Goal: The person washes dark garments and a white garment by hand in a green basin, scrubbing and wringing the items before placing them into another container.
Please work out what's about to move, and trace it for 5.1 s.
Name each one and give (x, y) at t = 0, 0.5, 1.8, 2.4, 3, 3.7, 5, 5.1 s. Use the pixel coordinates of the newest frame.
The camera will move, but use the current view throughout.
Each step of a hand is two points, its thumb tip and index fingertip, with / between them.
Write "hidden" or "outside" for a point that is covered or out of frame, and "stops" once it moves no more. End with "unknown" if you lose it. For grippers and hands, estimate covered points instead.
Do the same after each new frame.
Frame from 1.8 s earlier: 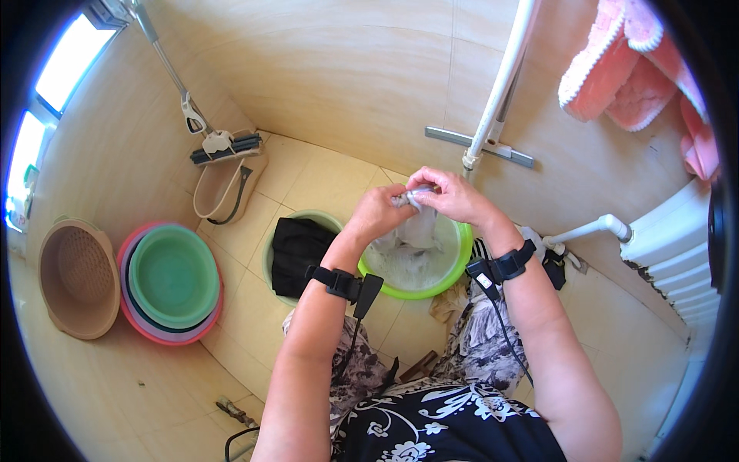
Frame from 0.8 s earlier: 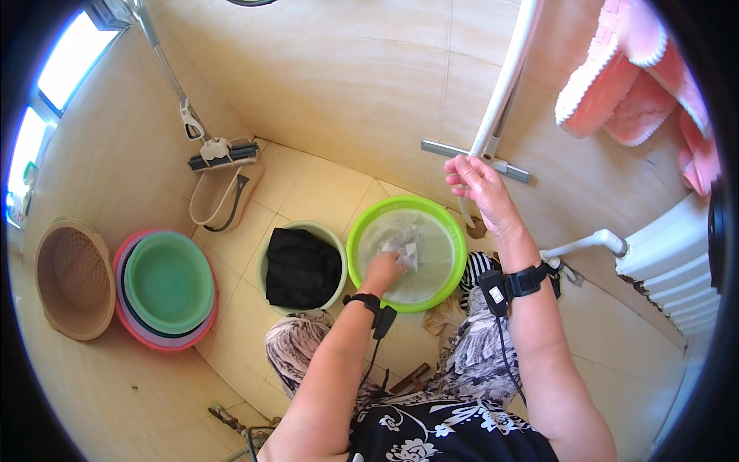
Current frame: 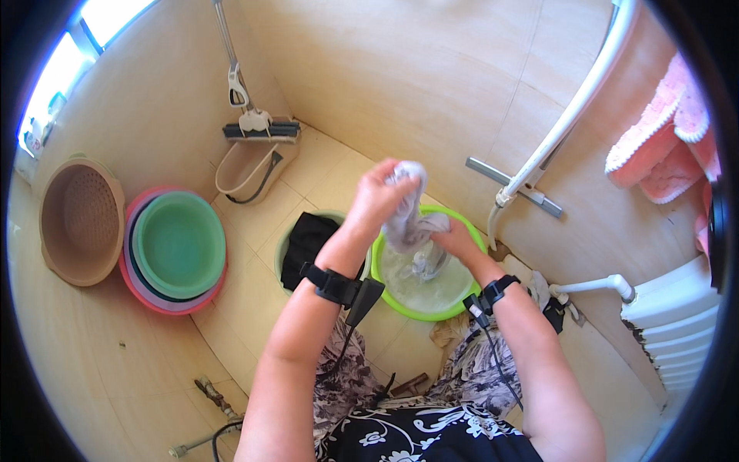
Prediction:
white garment: (409, 224) (426, 243) (426, 255) (427, 272) (455, 203) (442, 205) (451, 208) (448, 210)
left hand: (416, 176)/(413, 169) (396, 266)/(395, 260) (389, 260)/(389, 260) (394, 259)/(396, 257) (454, 251)/(453, 208) (437, 199)/(433, 168) (445, 203)/(456, 208) (450, 211)/(456, 215)
right hand: (430, 232)/(428, 218) (434, 235)/(435, 224) (453, 248)/(449, 235) (448, 259)/(444, 254) (475, 191)/(478, 174) (478, 229)/(483, 201) (446, 195)/(441, 197) (444, 198)/(441, 201)

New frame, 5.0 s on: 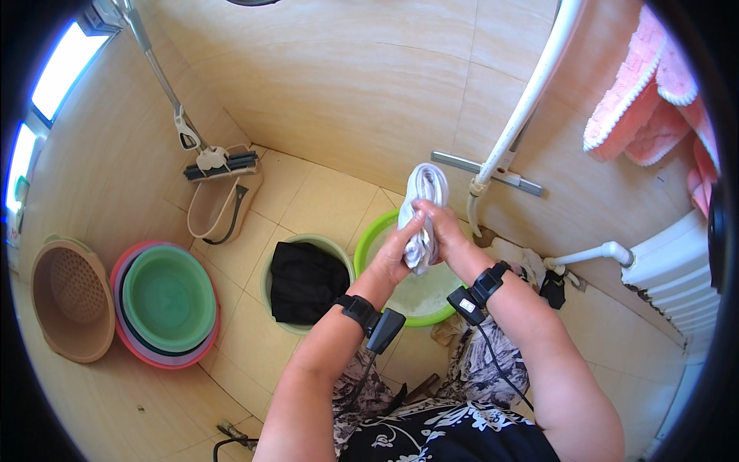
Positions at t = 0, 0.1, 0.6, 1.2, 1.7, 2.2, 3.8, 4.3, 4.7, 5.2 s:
white garment: (424, 211) (421, 213) (425, 223) (425, 240) (424, 250) (423, 251) (399, 231) (415, 243) (409, 262) (409, 281)
left hand: (415, 209)/(429, 209) (422, 216)/(431, 217) (413, 221)/(443, 222) (444, 252)/(437, 238) (435, 275)/(404, 251) (405, 239)/(438, 252) (357, 203)/(380, 204) (392, 227)/(394, 209) (421, 289)/(434, 278) (430, 322)/(435, 313)
right hand: (416, 199)/(411, 200) (415, 202)/(412, 204) (461, 161)/(415, 169) (415, 201)/(420, 193) (411, 224)/(423, 211) (446, 189)/(419, 185) (417, 225)/(418, 215) (426, 210)/(412, 216) (397, 246)/(391, 252) (395, 268)/(390, 269)

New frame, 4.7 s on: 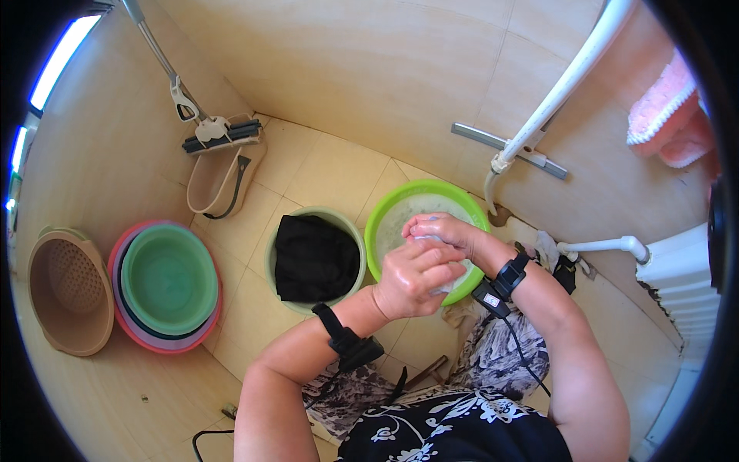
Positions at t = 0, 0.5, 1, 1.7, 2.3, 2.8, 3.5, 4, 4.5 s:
white garment: (430, 243) (426, 262) (421, 276) (429, 207) (382, 221) (386, 259) (342, 274) (359, 283) (366, 276)
left hand: (443, 274)/(459, 264) (447, 307)/(454, 298) (447, 312)/(451, 305) (390, 189)/(408, 186) (312, 185)/(344, 174) (328, 230)/(324, 205) (280, 225)/(309, 188) (301, 225)/(343, 194) (355, 246)/(361, 217)
right hand: (415, 224)/(407, 230) (411, 247)/(405, 248) (408, 251)/(405, 250) (477, 167)/(456, 158) (437, 204)/(428, 175) (399, 230)/(378, 223) (356, 296)/(365, 261) (342, 257)/(354, 233) (369, 252)/(360, 226)

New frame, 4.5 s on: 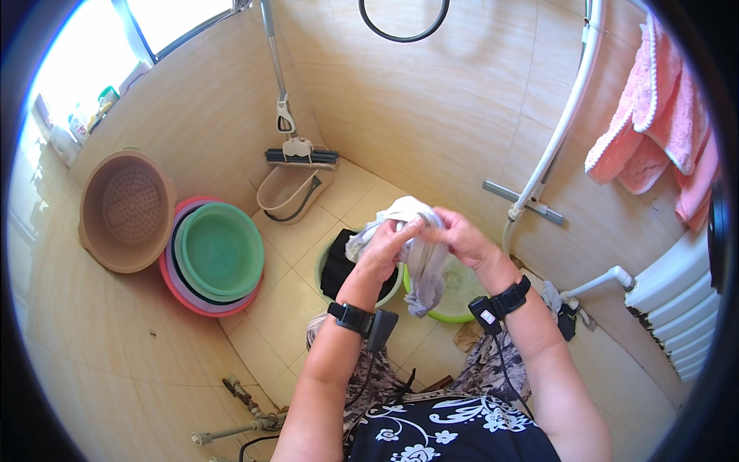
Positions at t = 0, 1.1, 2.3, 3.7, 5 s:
white garment: (416, 245) (402, 239) (397, 242) (397, 249) (432, 220)
left hand: (416, 218)/(418, 211) (330, 194)/(330, 186) (297, 198)/(301, 193) (307, 227)/(309, 209) (366, 185)/(380, 169)
right hand: (424, 221)/(418, 214) (485, 155)/(488, 144) (508, 177)/(503, 164) (520, 193)/(517, 180) (499, 203)/(478, 189)

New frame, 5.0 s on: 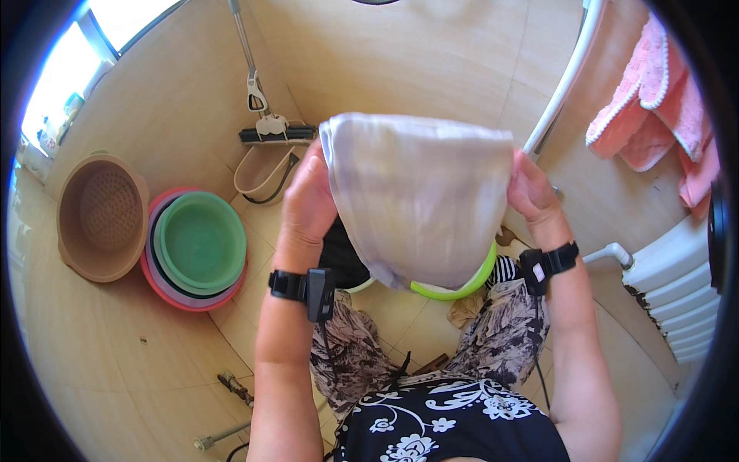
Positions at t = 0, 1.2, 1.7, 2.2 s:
white garment: (416, 199) (410, 233) (361, 238) (357, 236)
left hand: (338, 168)/(353, 148) (375, 233)/(365, 209) (347, 209)/(348, 219) (299, 186)/(319, 175)
right hand: (490, 181)/(466, 165) (439, 220)/(441, 210) (353, 208)/(364, 196) (385, 238)/(386, 223)

